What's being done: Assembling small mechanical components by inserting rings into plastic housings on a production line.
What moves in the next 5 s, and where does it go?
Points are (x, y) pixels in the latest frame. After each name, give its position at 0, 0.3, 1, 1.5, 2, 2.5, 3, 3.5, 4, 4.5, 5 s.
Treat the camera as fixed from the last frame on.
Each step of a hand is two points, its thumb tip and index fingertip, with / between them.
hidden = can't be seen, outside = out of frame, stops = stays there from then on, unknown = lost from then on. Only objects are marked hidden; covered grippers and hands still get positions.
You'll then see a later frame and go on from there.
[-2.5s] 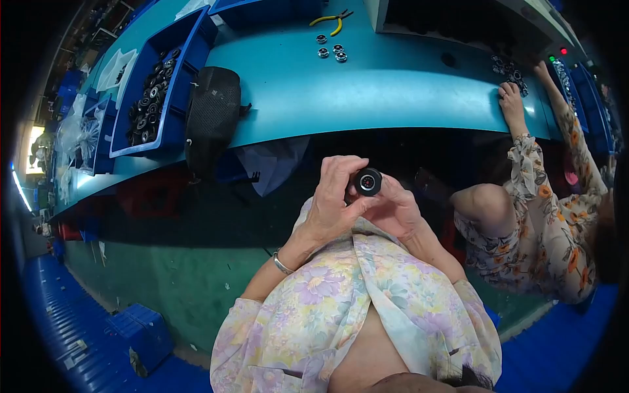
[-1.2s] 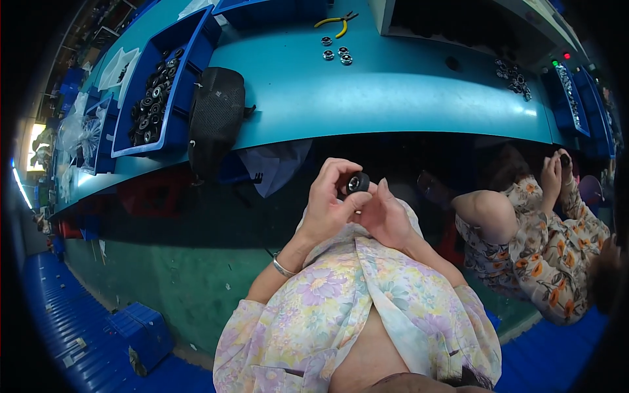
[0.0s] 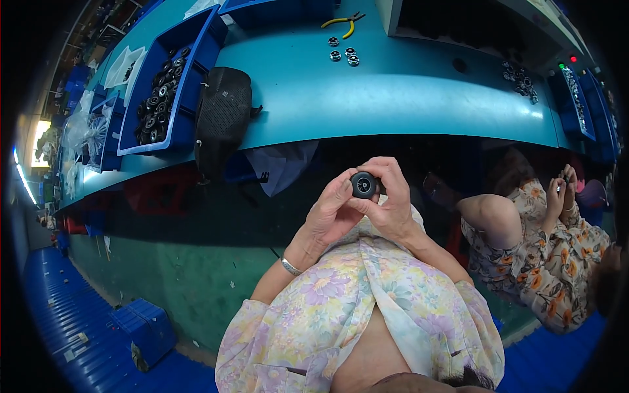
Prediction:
black wheel with chrome hub: (364, 185) (365, 186) (367, 192) (367, 186) (365, 187) (381, 176) (382, 181) (368, 181) (369, 186) hidden hidden
left hand: (346, 178)/(370, 177) (349, 177)/(369, 174) (346, 177)/(369, 183) (353, 181)/(370, 179) (349, 172)/(366, 178) (349, 172)/(372, 180) (383, 195)/(378, 169) (372, 194)/(364, 166) (372, 196)/(365, 173) (150, 115)/(125, 109) (338, 159)/(335, 135)
right hand: (349, 206)/(362, 172) (355, 206)/(362, 171) (352, 214)/(364, 179) (356, 207)/(366, 174) (357, 207)/(366, 175) (378, 189)/(376, 170) (402, 170)/(376, 174) (382, 173)/(374, 172) (377, 175)/(373, 176) (396, 172)/(389, 169) (369, 189)/(368, 188)

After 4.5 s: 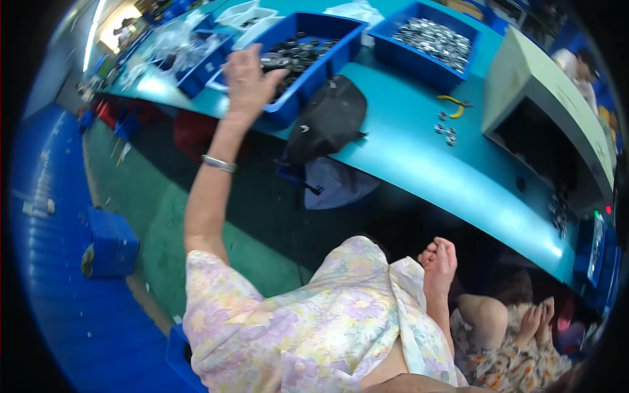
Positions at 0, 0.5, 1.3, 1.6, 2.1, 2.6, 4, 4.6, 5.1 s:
black rubber tire ring: (522, 184) (522, 184) (522, 184) (528, 183) (519, 181) (497, 191) (463, 220) (455, 209) (488, 192)
left hand: (290, 75)/(273, 52) (406, 212)/(414, 192) (419, 178)/(422, 157) unknown
right hand: (442, 245)/(437, 240) (413, 247)/(412, 246) (510, 184)/(519, 182) (513, 179)/(517, 188) (519, 175)/(507, 180) (497, 186)/(483, 184) (452, 226)/(449, 228) (447, 212)/(446, 217) (471, 198)/(472, 203)

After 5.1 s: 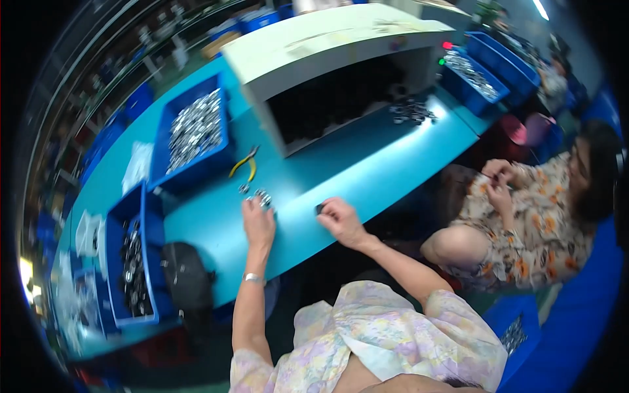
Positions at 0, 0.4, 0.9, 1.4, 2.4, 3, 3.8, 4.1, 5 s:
black rubber tire ring: (320, 209) (297, 239) (276, 260) (271, 268) (350, 198) (381, 164) stops
chrome wheel hub: (266, 201) (266, 201) (266, 201) (313, 190) (405, 168) (410, 157) stops
left hand: (272, 212)/(263, 200) (290, 243)/(294, 243) (277, 264)/(279, 260) (270, 272)/(271, 268) (348, 200)/(348, 201) (382, 168)/(381, 172) stops
right hand: (322, 217)/(328, 217) (302, 252)/(307, 245) (296, 231)/(295, 222) (270, 206)/(262, 195) (390, 171)/(396, 164) (396, 163)/(403, 159) stops

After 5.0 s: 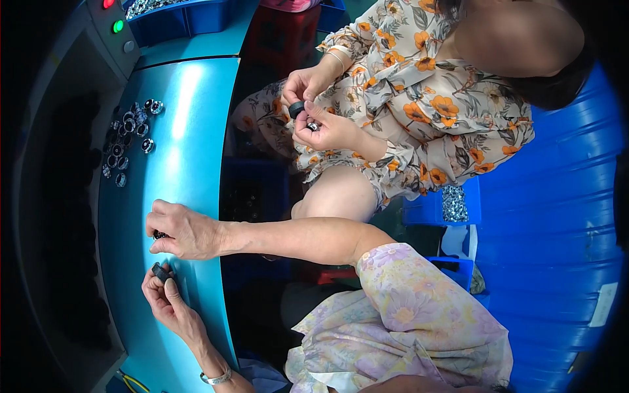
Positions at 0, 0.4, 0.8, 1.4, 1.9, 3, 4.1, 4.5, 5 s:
black rubber tire ring: (161, 273) (162, 275) (162, 275) (162, 274) (162, 272) (163, 269) (161, 265) (165, 286) (213, 385)
chrome wheel hub: (159, 235) (159, 235) (158, 236) (159, 235) (159, 236) (159, 235) (160, 229) (164, 245) (216, 376)
left hand: (165, 280)/(168, 278) (166, 282)/(168, 278) (166, 282)/(170, 281) (166, 280)/(170, 278) (165, 279)/(168, 277) (167, 277)/(169, 278) (170, 271)/(168, 275) (168, 289)/(171, 287) (216, 392)/(215, 381)
right hand: (158, 253)/(160, 239) (157, 255)/(160, 239) (158, 257)/(160, 240) (157, 256)/(160, 240) (157, 255)/(161, 240) (158, 252)/(161, 239) (159, 242)/(158, 230) (166, 255)/(158, 246) (227, 378)/(206, 372)

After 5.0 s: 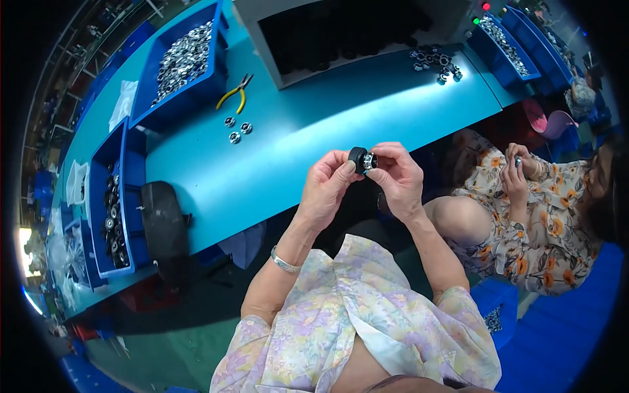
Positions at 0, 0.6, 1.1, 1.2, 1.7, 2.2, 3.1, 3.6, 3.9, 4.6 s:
black rubber tire ring: (358, 160) (319, 212) (303, 223) (304, 221) (288, 211) (287, 223) (303, 255) (309, 257) (300, 250) (304, 246)
chrome wheel hub: (369, 161) (329, 212) (311, 229) (312, 228) (293, 213) (289, 230) (306, 258) (311, 260) (302, 251) hidden
left hand: (352, 163)/(357, 162) (308, 214)/(321, 212) (302, 227)/(304, 221) (302, 225)/(303, 221) (288, 218)/(285, 212) (290, 233)/(286, 219) (304, 260)/(299, 250) (304, 258)/(302, 250) (298, 254)/(297, 245) (299, 252)/(294, 244)
right hand: (368, 171)/(374, 151) (328, 221)/(332, 208) (312, 240)/(312, 227) (312, 238)/(313, 227) (294, 221)/(292, 203) (292, 238)/(286, 227) (307, 260)/(302, 247) (309, 255)/(308, 248) (306, 253)/(301, 240) (311, 246)/(305, 236)

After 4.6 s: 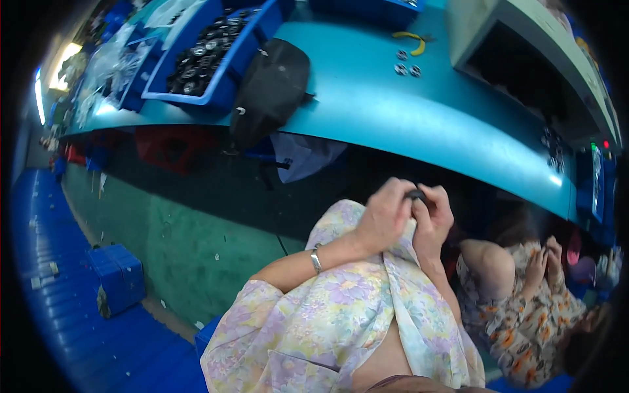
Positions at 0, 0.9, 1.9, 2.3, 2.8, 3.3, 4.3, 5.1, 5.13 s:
black rubber tire ring: (415, 197) (404, 200) (402, 205) (396, 217) (400, 216) (402, 213) (399, 211) (402, 205) (402, 205)
left hand: (408, 200)/(412, 190) (402, 203)/(400, 197) (402, 206)/(402, 205) (396, 216)/(394, 212) (396, 212)/(399, 209) (397, 208)/(399, 207) (396, 211)/(398, 206) (398, 205)/(399, 202) (398, 204)/(400, 201)
right hand: (416, 202)/(420, 190) (410, 205)/(411, 193) (403, 215)/(409, 199) (403, 222)/(403, 210) (396, 230)/(405, 204) (396, 225)/(408, 203) (404, 216)/(403, 211) (407, 212)/(405, 209) (407, 211)/(405, 209)

